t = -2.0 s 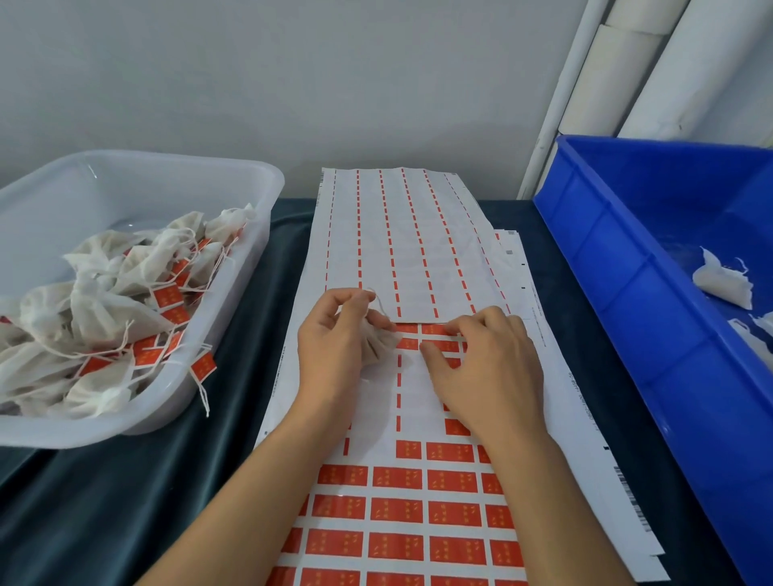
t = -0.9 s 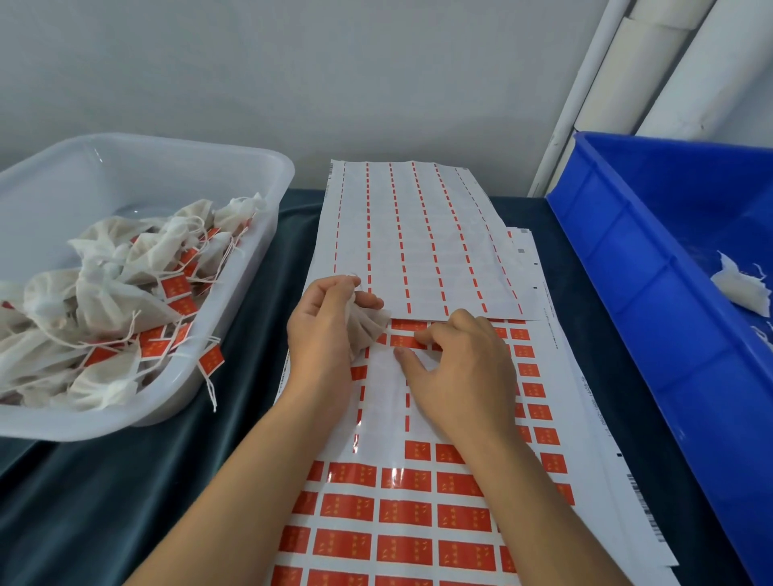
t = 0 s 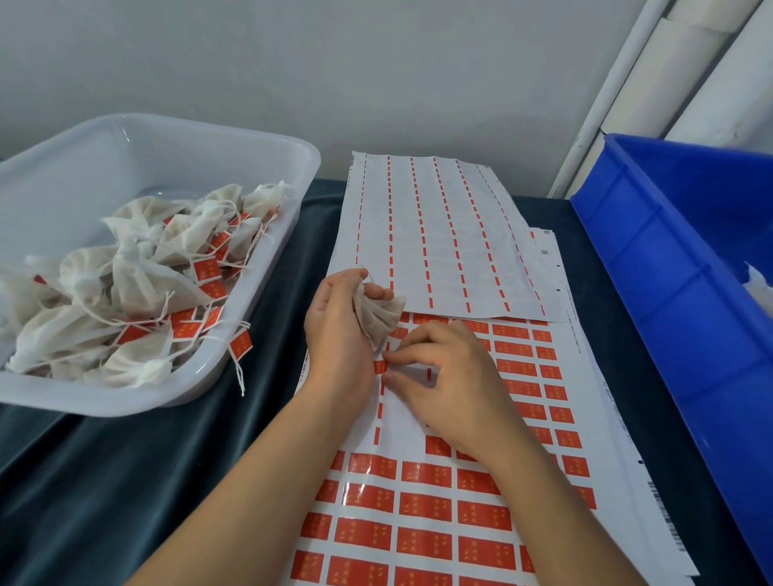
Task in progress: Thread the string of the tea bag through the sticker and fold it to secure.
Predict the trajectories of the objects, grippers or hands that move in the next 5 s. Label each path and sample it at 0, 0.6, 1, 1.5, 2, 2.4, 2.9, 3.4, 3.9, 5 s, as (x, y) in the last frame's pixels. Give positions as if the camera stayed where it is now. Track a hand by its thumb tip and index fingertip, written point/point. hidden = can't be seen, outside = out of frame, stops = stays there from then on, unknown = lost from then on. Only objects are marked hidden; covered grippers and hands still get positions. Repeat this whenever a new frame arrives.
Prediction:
white drawstring tea bag: (377, 317) (377, 316) (375, 313) (376, 314) (377, 314) (363, 306) (377, 314) (379, 314) (366, 297) (365, 305)
left hand: (362, 275)/(373, 276) (360, 275)/(371, 276) (362, 271)/(371, 273) (361, 272)/(370, 272) (364, 271)/(374, 272) (347, 260)/(361, 266) (366, 265)/(376, 272) (368, 264)/(378, 272) (392, 289)/(380, 263) (400, 357)/(381, 379)
right hand: (382, 369)/(385, 352) (384, 374)/(382, 359) (383, 376)/(382, 361) (385, 377)/(383, 363) (392, 371)/(384, 345) (404, 375)/(390, 354) (399, 373)/(382, 357) (404, 376)/(383, 364) (404, 365)/(389, 347) (418, 357)/(401, 331)

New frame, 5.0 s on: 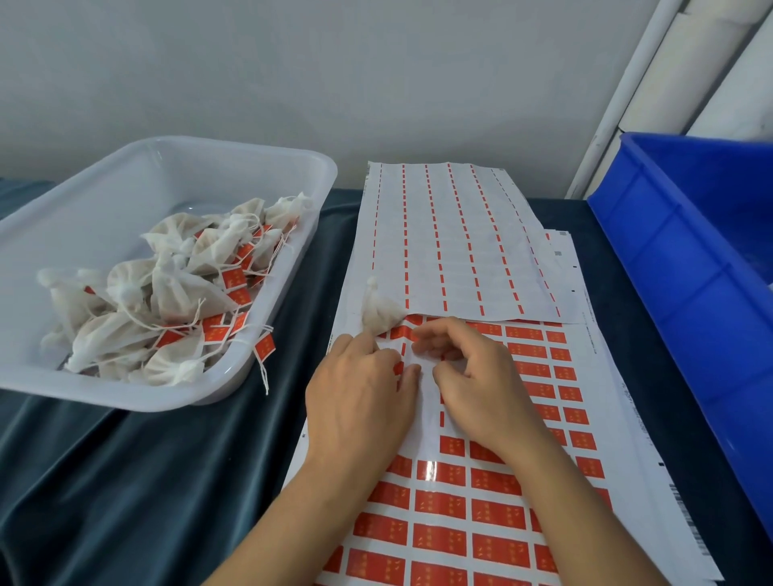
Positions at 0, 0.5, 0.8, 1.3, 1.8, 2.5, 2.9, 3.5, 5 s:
white drawstring tea bag: (380, 311) (380, 311) (380, 311) (380, 311) (380, 311) (382, 309) hidden hidden (421, 361)
red sticker label: (397, 367) hidden hidden hidden hidden hidden hidden (475, 307) (492, 303)
left hand: (415, 358)/(397, 379) (402, 349)/(399, 364) (402, 349)/(400, 357) (398, 351)/(399, 355) (397, 348)/(395, 361) (388, 314)/(369, 325) (433, 285)/(426, 292) (444, 312)/(447, 297) (451, 315)/(454, 335)
right hand: (433, 358)/(416, 332) (430, 358)/(416, 331) (430, 356)/(418, 329) (431, 354)/(419, 328) (430, 354)/(419, 328) (424, 355)/(413, 333) (454, 316)/(437, 308) (487, 304)/(471, 300) (486, 305)/(476, 302)

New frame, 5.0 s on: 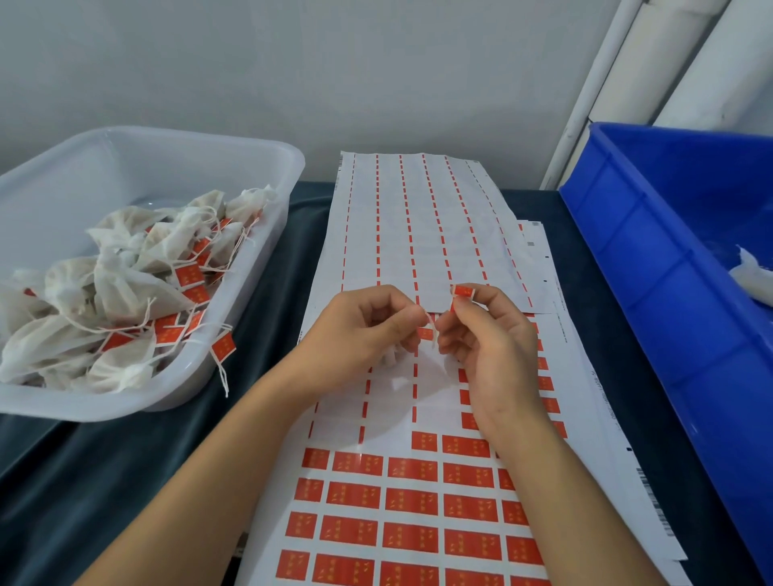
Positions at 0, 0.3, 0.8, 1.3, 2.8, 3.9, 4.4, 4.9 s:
red sticker label: (463, 295) (470, 288) (473, 281) (451, 299) (427, 306) (414, 304) stops
left hand: (420, 309)/(424, 328) (415, 298)/(424, 325) (412, 296)/(428, 324) (413, 304)/(428, 327) (423, 308)/(430, 326) (416, 299)/(416, 318) stops
right hand: (457, 297)/(446, 295) (466, 289)/(456, 288) (467, 288)/(462, 276) (451, 293)/(435, 302) (434, 302)/(426, 304) (438, 302)/(421, 321) (437, 307)/(421, 323) (430, 308)/(422, 305)

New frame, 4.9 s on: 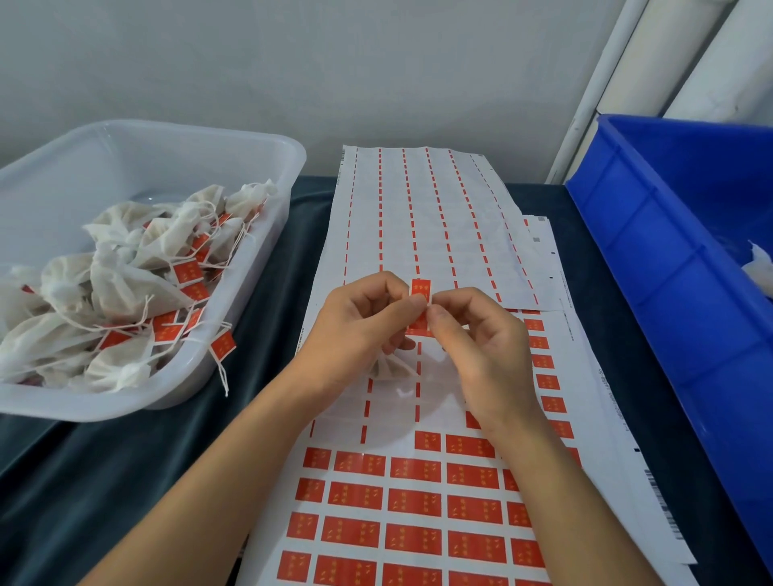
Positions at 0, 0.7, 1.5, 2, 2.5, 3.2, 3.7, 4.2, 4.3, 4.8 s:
white drawstring tea bag: (390, 365) hidden hidden hidden (372, 361) stops
red sticker label: (419, 303) (436, 307) (420, 302) (428, 314) (424, 321) (424, 322) (424, 322) (420, 322) stops
left hand: (417, 298)/(417, 318) (423, 312)/(414, 303) (423, 311)/(423, 292) (428, 313)/(429, 304) (417, 309)/(427, 318) (418, 309)/(426, 318) (419, 308)/(425, 319) (417, 308)/(418, 324) stops
right hand: (433, 306)/(425, 303) (442, 302)/(438, 311) (439, 301)/(437, 296) (444, 297)/(443, 295) (438, 298)/(435, 302) (437, 298)/(434, 301) (437, 299)/(434, 301) (434, 304)/(428, 297) (425, 315)/(424, 293) (426, 317)/(423, 293)

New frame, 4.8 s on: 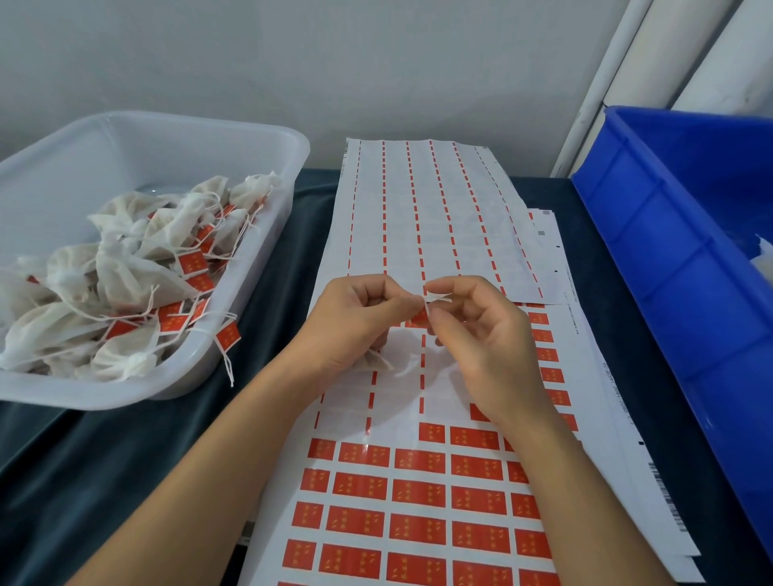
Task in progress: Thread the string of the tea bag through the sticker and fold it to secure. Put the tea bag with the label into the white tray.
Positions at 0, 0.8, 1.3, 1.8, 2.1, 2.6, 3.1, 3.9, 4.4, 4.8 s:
white drawstring tea bag: (376, 355) (375, 358) (380, 360) (382, 360) (388, 360) (373, 338) (273, 210) (180, 230) stops
red sticker label: (419, 315) (428, 315) (428, 315) (428, 315) (426, 317) (401, 326) hidden hidden hidden hidden
left hand: (415, 302)/(417, 318) (427, 307)/(425, 319) (425, 305)/(423, 316) (422, 306)/(424, 318) (422, 304)/(422, 314) (390, 319)/(386, 322) (199, 183)/(226, 172) (234, 205)/(261, 188) (466, 343)/(473, 332) (529, 347)/(558, 303)
right hand: (431, 309)/(428, 285) (432, 301)/(429, 305) (435, 299)/(435, 299) (432, 303)/(431, 301) (430, 304)/(428, 304) (400, 313)/(404, 311) (210, 224)/(187, 168) (294, 230)/(248, 206) (461, 368)/(434, 343) (551, 329)/(550, 356)

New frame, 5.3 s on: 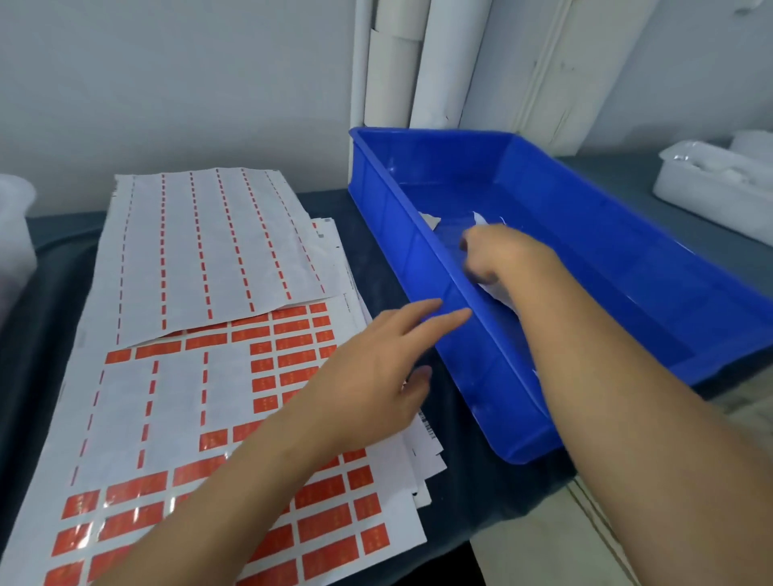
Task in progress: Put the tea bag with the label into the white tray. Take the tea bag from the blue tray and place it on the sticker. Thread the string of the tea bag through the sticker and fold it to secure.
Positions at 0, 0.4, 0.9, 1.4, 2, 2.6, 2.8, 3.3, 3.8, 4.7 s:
flat white tea bag: (498, 290) (494, 288) (490, 286) (486, 284) (442, 226) (220, 324) (194, 333) (196, 337) (169, 320) (194, 330)
left hand: (427, 364)/(466, 303) (437, 370)/(479, 318) (433, 372)/(477, 317) (431, 375)/(476, 319) (380, 321)/(379, 254) (222, 302)/(230, 339) (205, 312)/(215, 345) (206, 310)/(213, 324) (185, 309)/(200, 320) (208, 309)/(201, 310)

